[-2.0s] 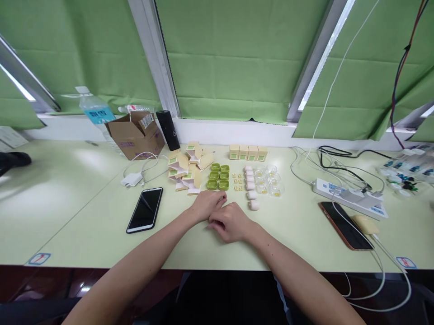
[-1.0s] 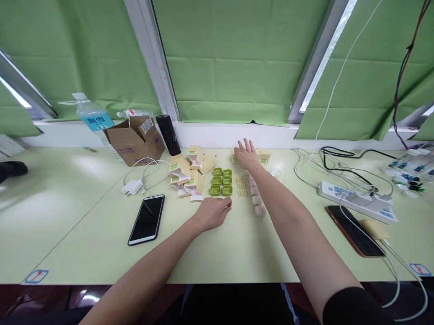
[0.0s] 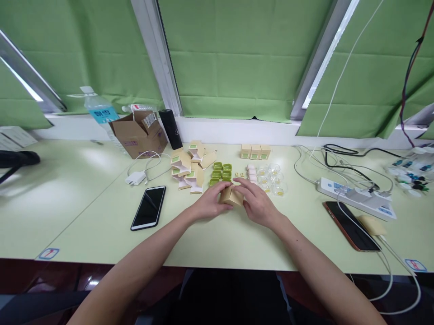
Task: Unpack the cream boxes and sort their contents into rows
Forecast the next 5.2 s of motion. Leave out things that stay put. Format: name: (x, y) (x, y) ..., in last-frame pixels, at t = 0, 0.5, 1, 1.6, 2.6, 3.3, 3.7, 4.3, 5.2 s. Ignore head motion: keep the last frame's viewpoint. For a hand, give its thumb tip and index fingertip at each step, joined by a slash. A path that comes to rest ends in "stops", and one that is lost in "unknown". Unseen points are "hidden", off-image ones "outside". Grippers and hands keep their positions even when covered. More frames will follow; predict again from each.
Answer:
left hand: (234, 207)/(235, 187) (228, 196)/(234, 182) (222, 193)/(234, 182) (221, 196)/(237, 184) (227, 201)/(241, 189) (233, 195)/(234, 180) (226, 190)/(230, 174) (226, 198)/(231, 175) (226, 198)/(229, 176)
right hand: (246, 196)/(232, 188) (247, 195)/(243, 182) (247, 196)/(240, 185) (246, 198)/(240, 185) (241, 198)/(241, 180) (254, 187)/(249, 178) (240, 199)/(244, 179) (233, 209)/(239, 181) (234, 209)/(238, 185)

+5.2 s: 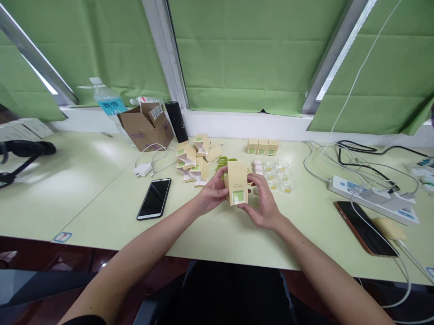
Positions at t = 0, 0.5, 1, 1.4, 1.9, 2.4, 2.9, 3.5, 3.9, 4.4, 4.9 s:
cream cardboard box: (237, 188) (237, 185) (245, 182) (243, 184) (235, 187) (237, 193) (244, 189) (226, 206) stops
left hand: (231, 192)/(234, 170) (236, 192)/(232, 171) (235, 192)/(239, 191) (230, 190)/(238, 188) (228, 188)/(233, 191) (228, 184)/(232, 186) (214, 163)/(210, 165) (214, 162)/(211, 167) (217, 162)/(213, 169) (218, 165)/(215, 170) (222, 167)/(214, 159)
right hand: (238, 204)/(244, 179) (236, 202)/(244, 175) (242, 192)/(245, 178) (247, 194)/(248, 177) (245, 198)/(240, 181) (245, 197)/(239, 183) (253, 190)/(246, 176) (236, 213)/(233, 197) (252, 186)/(249, 170) (228, 178)/(224, 162) (233, 180)/(235, 158)

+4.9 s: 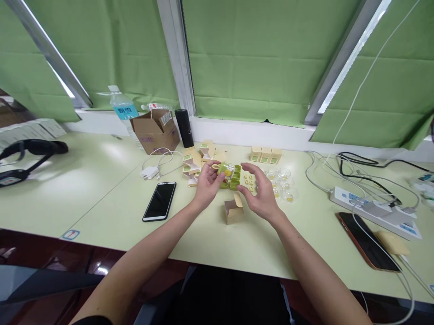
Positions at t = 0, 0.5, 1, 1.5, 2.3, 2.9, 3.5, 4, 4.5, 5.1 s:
cream cardboard box: (233, 211) (247, 191) (250, 176) (245, 175) (246, 177) (247, 177) (244, 180) (246, 187) (211, 186) (186, 199)
green plastic holder: (223, 171) (229, 186) (240, 204) stops
clear lid with yellow sticker: (229, 172) (234, 192) (239, 210) stops
left hand: (227, 174)/(220, 165) (230, 194)/(234, 182) (242, 204)/(243, 189) (238, 188)/(234, 173) (240, 189)/(232, 178) (241, 188)/(235, 180) (243, 193)/(235, 179) (239, 186)/(237, 185) (208, 182)/(203, 186) (180, 192)/(175, 183)
right hand: (238, 186)/(241, 166) (246, 198)/(248, 175) (260, 172)/(257, 168) (251, 180)/(248, 174) (245, 181)/(246, 175) (249, 178)/(249, 177) (249, 179)/(245, 183) (246, 182)/(245, 180) (256, 174)/(249, 178) (253, 178)/(247, 181)

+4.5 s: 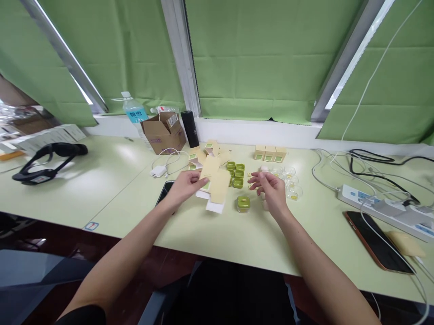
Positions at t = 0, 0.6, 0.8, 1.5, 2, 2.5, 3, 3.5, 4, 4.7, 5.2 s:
cream cardboard box: (214, 183) (192, 196) (193, 195) (193, 190) stops
green plastic holder: (243, 201) (243, 201) (243, 201) (246, 188) (243, 181) (236, 177) (235, 177) (236, 177) (236, 179) (237, 185) (242, 183)
clear lid with yellow sticker: (243, 209) (243, 209) (243, 209) (247, 194) (247, 184) (248, 183) (296, 203) (283, 202) stops
left hand: (211, 179)/(207, 184) (185, 190)/(181, 181) (186, 185)/(180, 177) (252, 199)/(248, 191) (248, 180)/(243, 186) (234, 169)/(238, 175) (233, 170)/(239, 174) (235, 172)/(240, 176) (235, 172)/(240, 178) (242, 176)/(242, 185) (248, 184)/(249, 174)
right hand: (258, 172)/(251, 176) (255, 175)/(250, 179) (255, 175)/(251, 178) (263, 175)/(259, 173) (242, 189)/(243, 174) (244, 189)/(243, 173) (284, 198)/(287, 201) (279, 204)/(282, 209) (296, 186)/(291, 185) (247, 190)/(238, 181) (249, 188)/(245, 177)

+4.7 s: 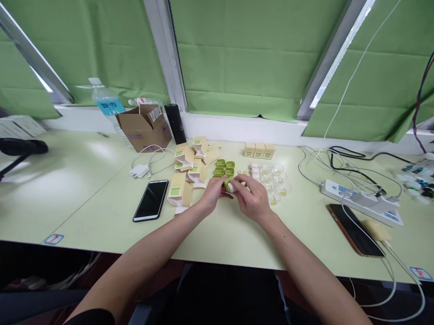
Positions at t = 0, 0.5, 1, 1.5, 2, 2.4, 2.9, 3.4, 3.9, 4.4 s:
green plastic holder: (228, 184) (233, 181) (233, 184) (233, 183) (237, 181) (231, 175) (226, 172) (229, 174) stops
small white rounded case: (232, 186) (240, 181) (238, 184) (239, 183) (244, 181) (273, 165) (247, 202) (258, 213) stops
left hand: (233, 174)/(233, 184) (239, 182)/(239, 172) (236, 185)/(239, 179) (235, 182)/(238, 178) (244, 189)/(242, 174) (235, 182)/(231, 169) (233, 179)/(227, 166) (233, 181)/(230, 167) stops
right hand: (238, 188)/(229, 179) (240, 186)/(236, 175) (240, 188)/(234, 178) (239, 189)/(234, 178) (240, 184)/(242, 178) (269, 170)/(273, 163) (248, 205)/(244, 200) (263, 214)/(258, 210) (263, 218)/(260, 204) (267, 205)/(270, 187)

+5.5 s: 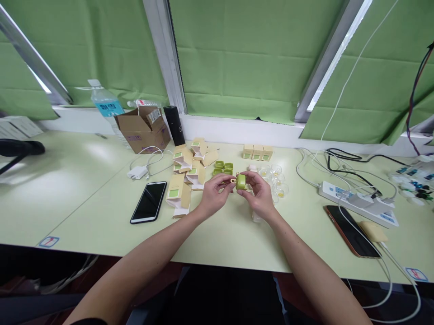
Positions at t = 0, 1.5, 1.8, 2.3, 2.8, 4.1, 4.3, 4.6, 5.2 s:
green plastic holder: (241, 181) (240, 182) (241, 180) (238, 181) (238, 181) (219, 168) (219, 170) (218, 170) (215, 191)
small cream ring clip: (233, 181) (234, 182) (233, 180) (237, 179) (240, 178) (239, 192) stops
left hand: (236, 184)/(236, 180) (239, 184)/(237, 185) (235, 181)/(234, 175) (235, 182)/(234, 182) (233, 181)/(238, 175) (220, 169)/(217, 165) (222, 173)/(214, 168) (225, 175)/(224, 165) (219, 199)/(211, 197)
right hand: (236, 190)/(241, 176) (237, 189)/(238, 177) (238, 187)/(240, 174) (234, 188)/(238, 174) (233, 188)/(238, 174) (246, 193)/(241, 198) (245, 194)/(241, 199) (251, 184)/(246, 187) (268, 174)/(262, 175)

